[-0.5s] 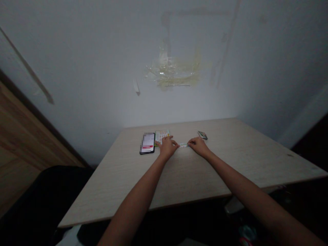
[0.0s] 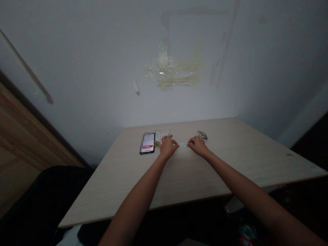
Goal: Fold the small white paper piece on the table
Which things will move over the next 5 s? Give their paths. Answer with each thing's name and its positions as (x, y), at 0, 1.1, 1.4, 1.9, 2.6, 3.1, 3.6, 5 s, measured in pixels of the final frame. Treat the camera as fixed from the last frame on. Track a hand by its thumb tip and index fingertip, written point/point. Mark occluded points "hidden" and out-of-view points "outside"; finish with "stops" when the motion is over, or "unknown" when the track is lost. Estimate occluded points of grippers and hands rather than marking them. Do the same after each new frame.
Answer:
left hand: (178, 145)/(177, 146) (183, 150)/(184, 147) (183, 149)/(184, 146) (183, 149)/(184, 147) (183, 149)/(184, 147) (183, 149)/(184, 147) (182, 148)/(183, 148) (181, 148)/(182, 147)
right hand: (189, 143)/(188, 144) (190, 145)/(186, 144) (189, 145)/(186, 145) (190, 143)/(187, 143) (189, 142)/(186, 141) (190, 142)/(187, 141) (188, 145)/(185, 145) (189, 153)/(185, 155)

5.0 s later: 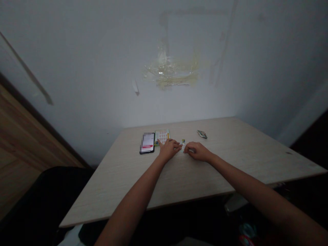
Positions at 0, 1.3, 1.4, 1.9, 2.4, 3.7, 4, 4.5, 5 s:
right hand: (190, 152)/(186, 154) (187, 146)/(184, 147) (187, 147)/(184, 147) (185, 145)/(185, 145) (184, 145)/(185, 145) (184, 150)/(185, 146) (184, 151)/(185, 145) (186, 144)/(185, 144) (187, 142)/(185, 140)

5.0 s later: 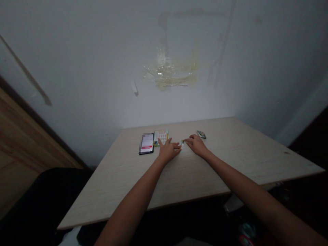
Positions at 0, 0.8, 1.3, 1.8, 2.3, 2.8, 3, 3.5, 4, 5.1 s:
left hand: (181, 149)/(182, 148) (181, 149)/(180, 145) (181, 149)/(179, 144) (183, 148)/(180, 141) (183, 147)/(182, 143) (184, 145)/(183, 144) (184, 145)/(183, 144) (184, 145)/(183, 144) (182, 145)/(181, 142) (180, 148)/(180, 143)

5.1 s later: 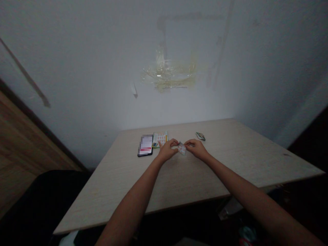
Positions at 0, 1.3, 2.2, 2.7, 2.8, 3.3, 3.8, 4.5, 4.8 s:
left hand: (179, 150)/(179, 145) (181, 151)/(179, 152) (181, 151)/(181, 148) (182, 151)/(181, 146) (182, 151)/(181, 146) (181, 151)/(180, 146) (181, 151)/(180, 146) (181, 150)/(180, 145) (179, 148)/(179, 147)

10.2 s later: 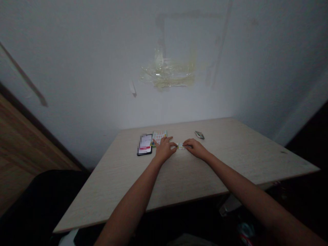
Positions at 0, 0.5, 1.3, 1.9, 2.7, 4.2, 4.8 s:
left hand: (177, 148)/(178, 147) (177, 148)/(177, 148) (183, 149)/(178, 147) (185, 149)/(179, 147) (182, 146)/(181, 147) (176, 147)/(178, 147) (177, 147)/(178, 148)

